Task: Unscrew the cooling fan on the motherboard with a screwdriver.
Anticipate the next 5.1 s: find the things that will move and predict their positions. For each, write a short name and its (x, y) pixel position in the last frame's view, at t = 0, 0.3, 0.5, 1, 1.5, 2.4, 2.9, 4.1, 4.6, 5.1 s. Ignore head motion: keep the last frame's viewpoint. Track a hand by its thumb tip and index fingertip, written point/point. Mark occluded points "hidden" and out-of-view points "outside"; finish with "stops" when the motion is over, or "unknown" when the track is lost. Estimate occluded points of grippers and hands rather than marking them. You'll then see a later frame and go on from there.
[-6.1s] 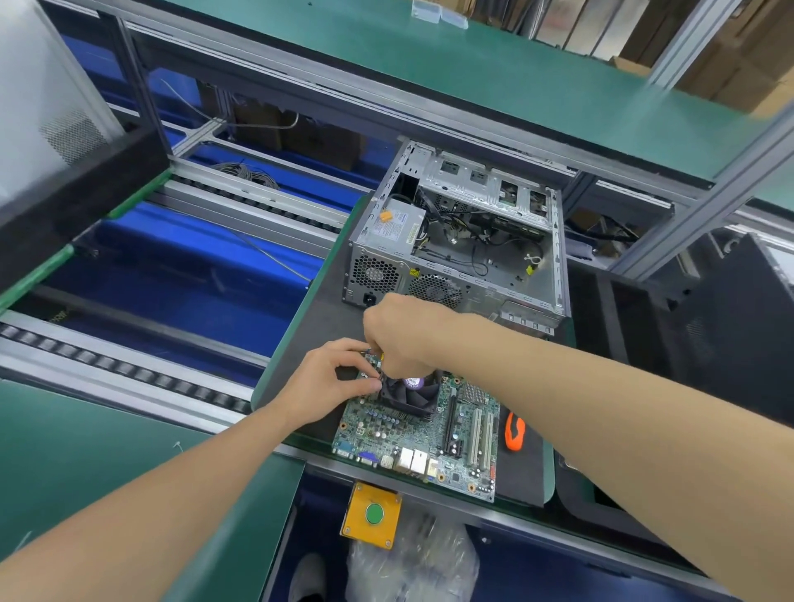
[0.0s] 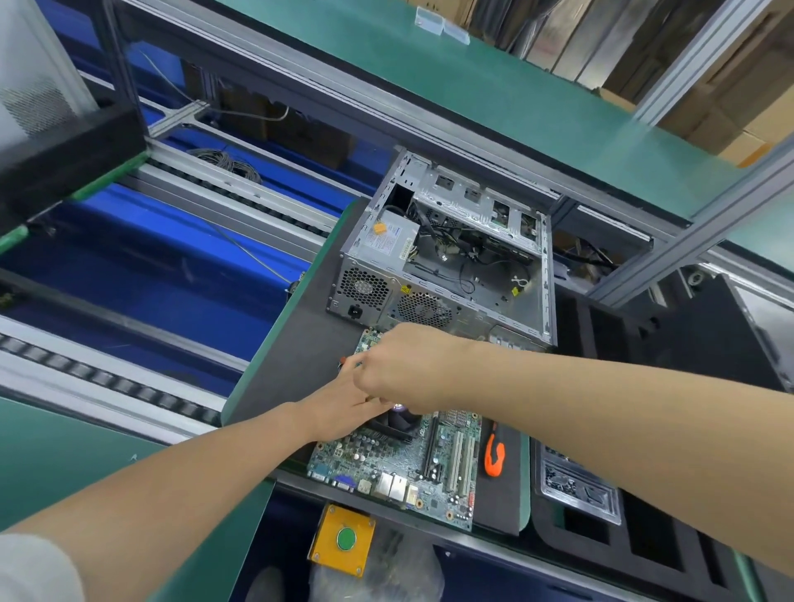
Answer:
yellow and black screwdriver: hidden (390, 383) (423, 356) (425, 344) (407, 343) (396, 347) (391, 350) hidden (394, 350) hidden

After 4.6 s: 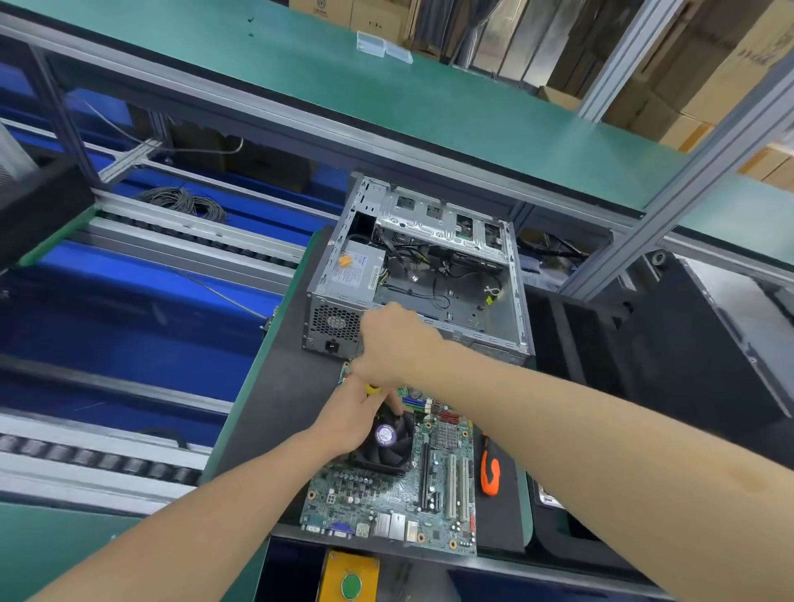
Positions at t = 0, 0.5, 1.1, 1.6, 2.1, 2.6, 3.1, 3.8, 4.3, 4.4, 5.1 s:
left hand: (389, 390)/(397, 412) (375, 398)/(387, 410) (366, 403)/(376, 390) (372, 392)/(389, 405) (373, 387)/(386, 404) (371, 387)/(378, 416) (373, 387)/(381, 414) (369, 387)/(380, 414) (371, 395)/(380, 411) (371, 393)/(380, 407) (369, 387)/(374, 419)
right hand: (369, 358)/(382, 354) (366, 385)/(397, 399) (367, 388)/(364, 390) (368, 370)/(392, 393) (381, 377)/(365, 381) (356, 371)/(387, 404) (377, 385)/(384, 371) (372, 375)/(395, 400) (380, 383)/(366, 388) (376, 380)/(357, 387) (365, 372)/(382, 369)

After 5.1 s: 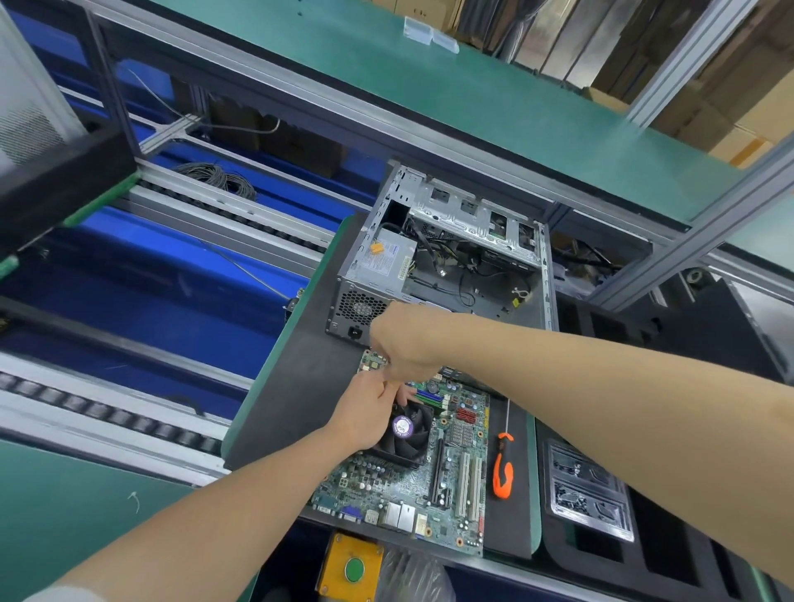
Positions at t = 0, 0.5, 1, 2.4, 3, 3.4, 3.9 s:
yellow and black screwdriver: hidden (425, 363) (489, 430) hidden hidden hidden hidden
left hand: (389, 377)/(392, 409) (411, 378)/(415, 394) (443, 408)/(428, 405) (440, 417)/(421, 405) (440, 411)/(423, 402) (421, 424)/(422, 425) (451, 470)/(432, 459)
right hand: (390, 361)/(408, 360) (432, 357)/(440, 356) (489, 425)/(509, 431) (461, 424)/(489, 431) (459, 436)/(491, 434) (476, 424)/(469, 435) (446, 444)/(473, 436)

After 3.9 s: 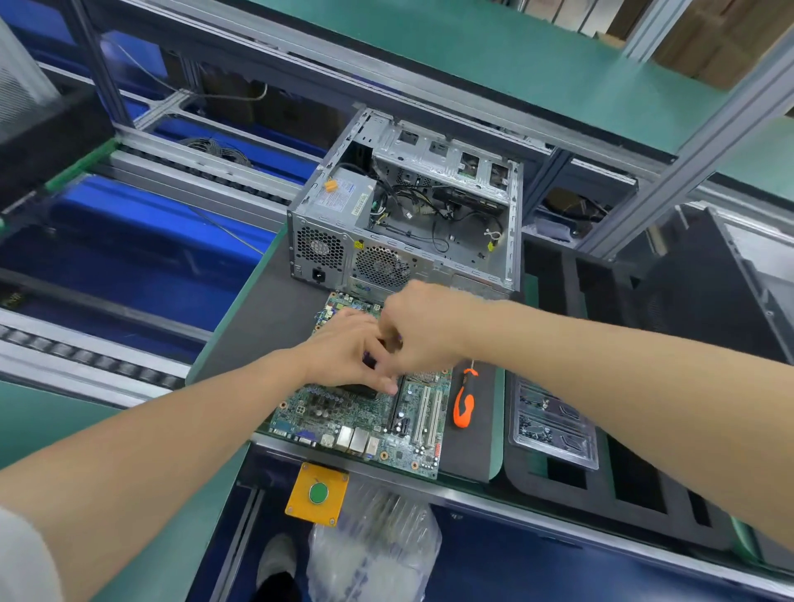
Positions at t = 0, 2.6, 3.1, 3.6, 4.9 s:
right hand: (383, 360)/(412, 353) (405, 351)/(436, 364) unknown

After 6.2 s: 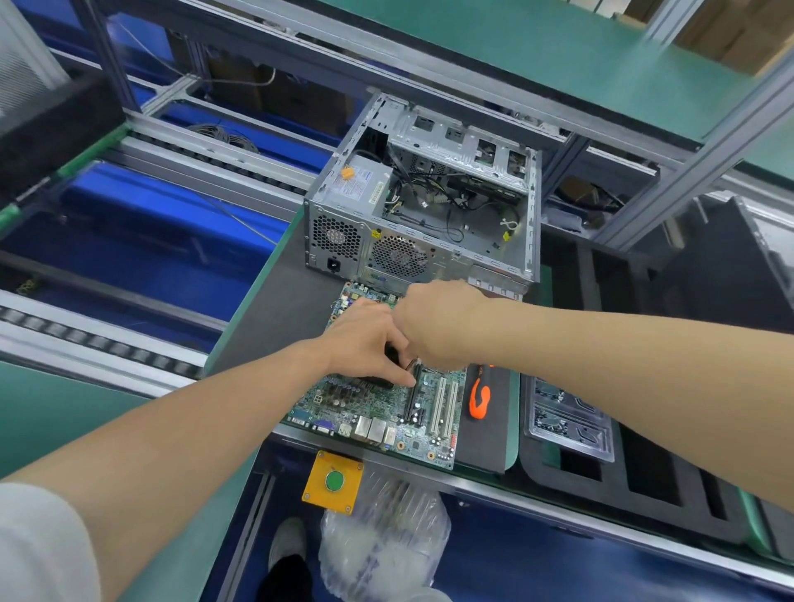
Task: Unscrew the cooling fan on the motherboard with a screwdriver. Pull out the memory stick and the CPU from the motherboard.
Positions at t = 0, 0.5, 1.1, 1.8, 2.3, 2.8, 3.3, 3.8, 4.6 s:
black CPU cooling fan with heatsink: (382, 375) (392, 359) (393, 362) (381, 307) (428, 276) (638, 305) (682, 326) (648, 365) (644, 392)
yellow and black screwdriver: hidden hidden hidden (451, 265) (451, 252) (622, 272) (651, 303) (624, 354) (626, 318)
left hand: (415, 381)/(399, 366) (391, 402)/(416, 333) (392, 403)/(419, 336) (413, 267)/(389, 283) (458, 237)/(440, 263) (612, 273)/(615, 285) (648, 318)/(656, 315) (624, 361)/(638, 360) (565, 324)/(580, 323)
right hand: (422, 344)/(426, 336) (442, 330)/(469, 316) (470, 334)/(498, 327) (409, 306)/(430, 273) (423, 311)/(453, 241) (622, 328)/(618, 273) (664, 332)/(650, 294) (631, 390)/(628, 346) (614, 314)/(614, 318)

